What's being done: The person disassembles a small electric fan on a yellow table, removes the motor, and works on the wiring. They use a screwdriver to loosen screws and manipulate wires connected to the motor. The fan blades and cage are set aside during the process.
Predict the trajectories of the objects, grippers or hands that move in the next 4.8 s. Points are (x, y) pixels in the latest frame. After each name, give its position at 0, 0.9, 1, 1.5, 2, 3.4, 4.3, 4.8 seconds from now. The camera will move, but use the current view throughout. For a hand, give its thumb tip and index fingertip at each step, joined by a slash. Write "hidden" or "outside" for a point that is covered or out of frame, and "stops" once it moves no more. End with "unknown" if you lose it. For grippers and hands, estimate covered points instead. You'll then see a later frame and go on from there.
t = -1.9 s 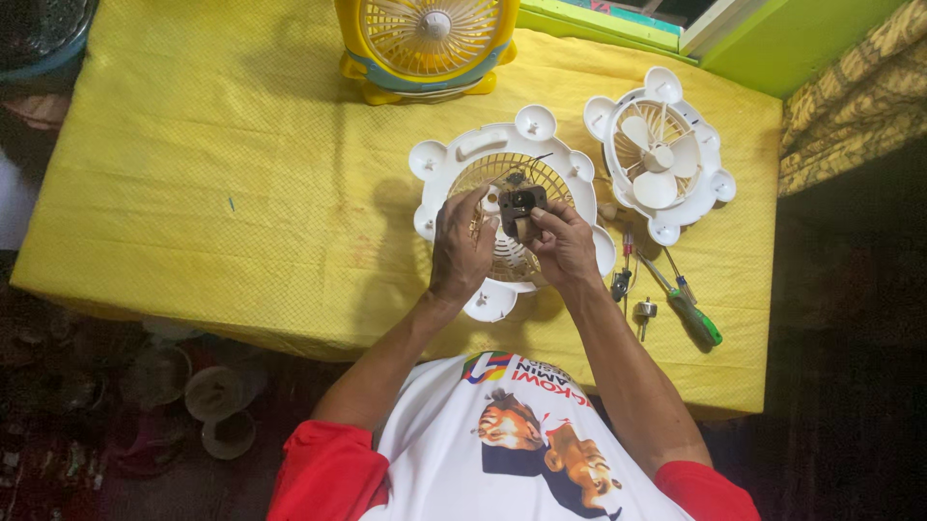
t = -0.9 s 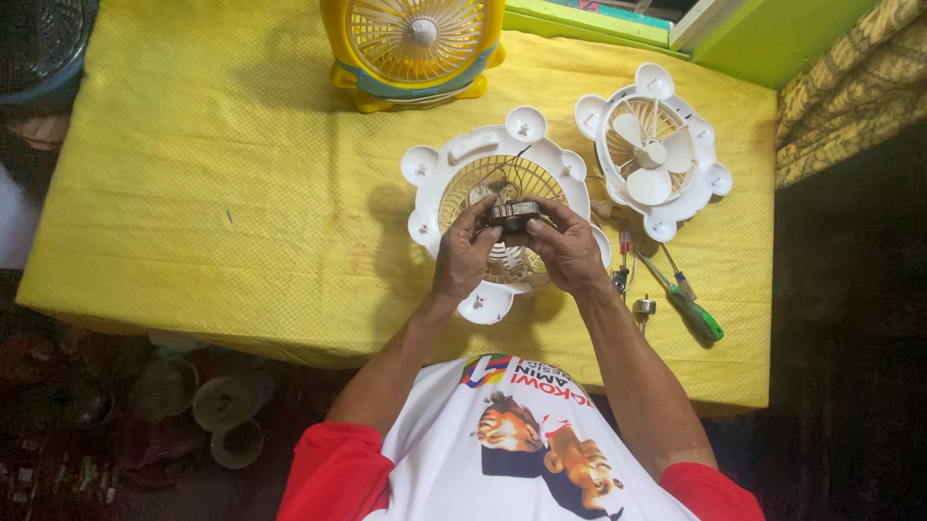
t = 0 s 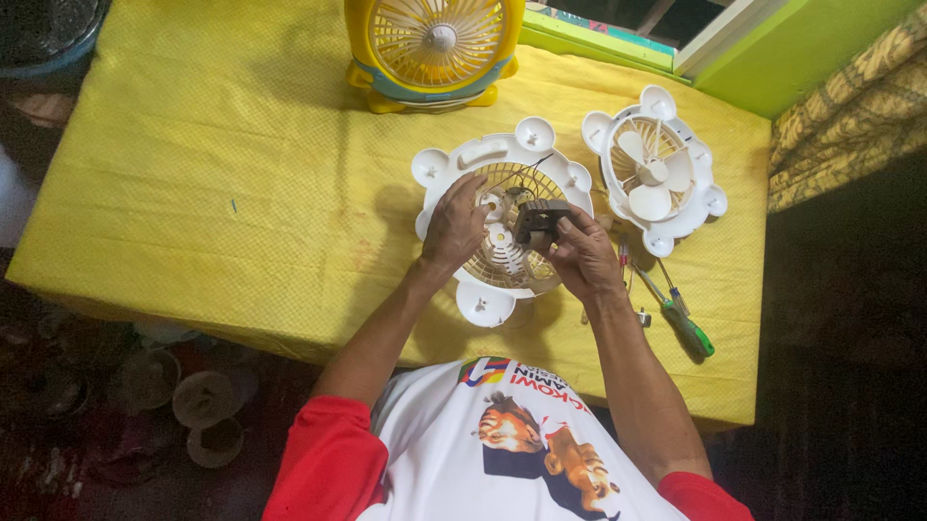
black fan motor with wires: (542, 223) (515, 234) (512, 234) (507, 239) (505, 241) (528, 212) stops
left hand: (484, 207)/(482, 177) (492, 208)/(494, 189) (492, 209)/(494, 191) (489, 211)/(489, 191) (486, 212)/(487, 193) (509, 228)/(514, 208) (513, 229)/(525, 208) (529, 214)/(526, 209)
right hand: (562, 223)/(556, 204) (530, 226)/(520, 220) (526, 225)/(517, 218) (515, 230)/(506, 226) (514, 235)/(514, 225) (552, 205)/(546, 196) (556, 202)/(551, 192) (553, 212)/(550, 200)

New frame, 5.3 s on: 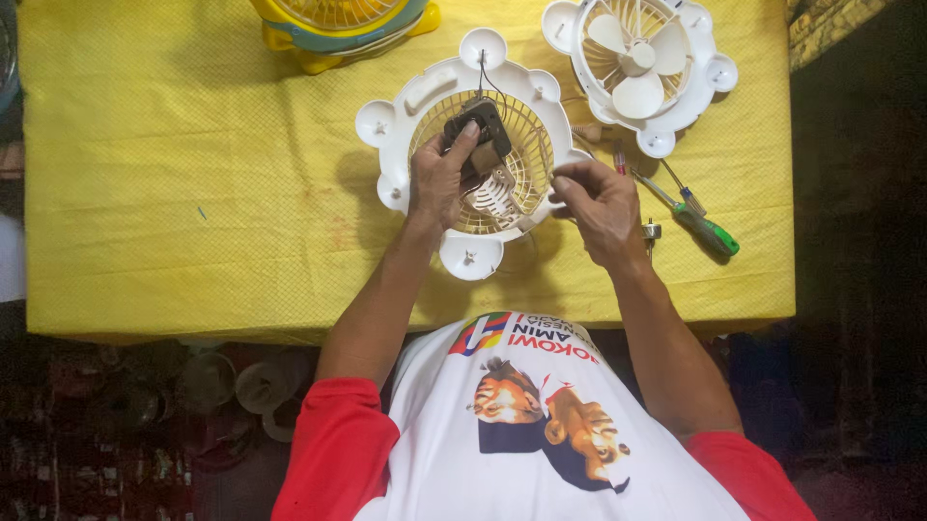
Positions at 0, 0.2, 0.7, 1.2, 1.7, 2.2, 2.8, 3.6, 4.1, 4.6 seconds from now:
black fan motor with wires: (479, 136) (478, 136) (488, 140) (478, 138) (470, 140) (468, 147) (463, 155) (475, 165) (471, 167) (466, 167)
white fan housing with yellow grille: (475, 155) (475, 155) (475, 155) (475, 155) (479, 167) (479, 172) (471, 171) (491, 176) (486, 175) (480, 172)
thin beige power cord: (533, 253) (536, 254) (538, 251) (535, 258) (512, 273) hidden hidden (526, 295) (519, 291) (530, 285)
left hand: (471, 127)/(474, 131) (470, 127)/(470, 129) (480, 132)/(477, 130) (467, 129)/(468, 127) (459, 129)/(464, 131) (458, 137)/(464, 139) (453, 148)/(461, 148) (468, 156)/(474, 157) (464, 159)/(472, 164) (456, 161)/(466, 163)
right hand: (558, 180)/(554, 172) (567, 229)/(564, 225) (536, 235)/(545, 229) (548, 241)/(543, 226) (542, 267)/(530, 247) (525, 256)/(518, 241) (522, 251)/(517, 236) (545, 260)/(537, 243) (526, 251)/(525, 234) (525, 242)/(526, 237)

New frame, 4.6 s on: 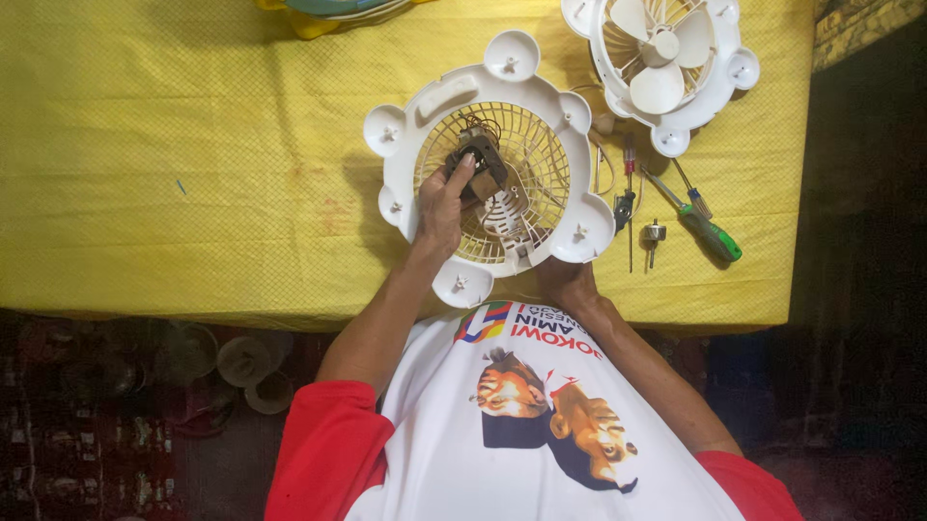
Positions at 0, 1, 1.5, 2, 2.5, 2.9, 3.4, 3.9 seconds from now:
black fan motor with wires: (477, 166) (492, 189) (498, 188) (499, 192) (499, 191) stops
thin beige power cord: (537, 291) (559, 279) (575, 284) stops
left hand: (467, 161)/(475, 160) (489, 179)/(492, 179) (494, 178)/(500, 180) (493, 179)/(501, 182) (492, 186)/(499, 189) (475, 178)/(478, 167) (473, 184)/(467, 163) (476, 183)/(468, 162)
right hand: (534, 246)/(534, 240) (568, 275)/(559, 251) (567, 214)/(566, 192) (507, 179)/(509, 166) (512, 177)/(517, 168) (513, 180)/(516, 173) (510, 183)/(512, 172) (511, 180)/(518, 165)

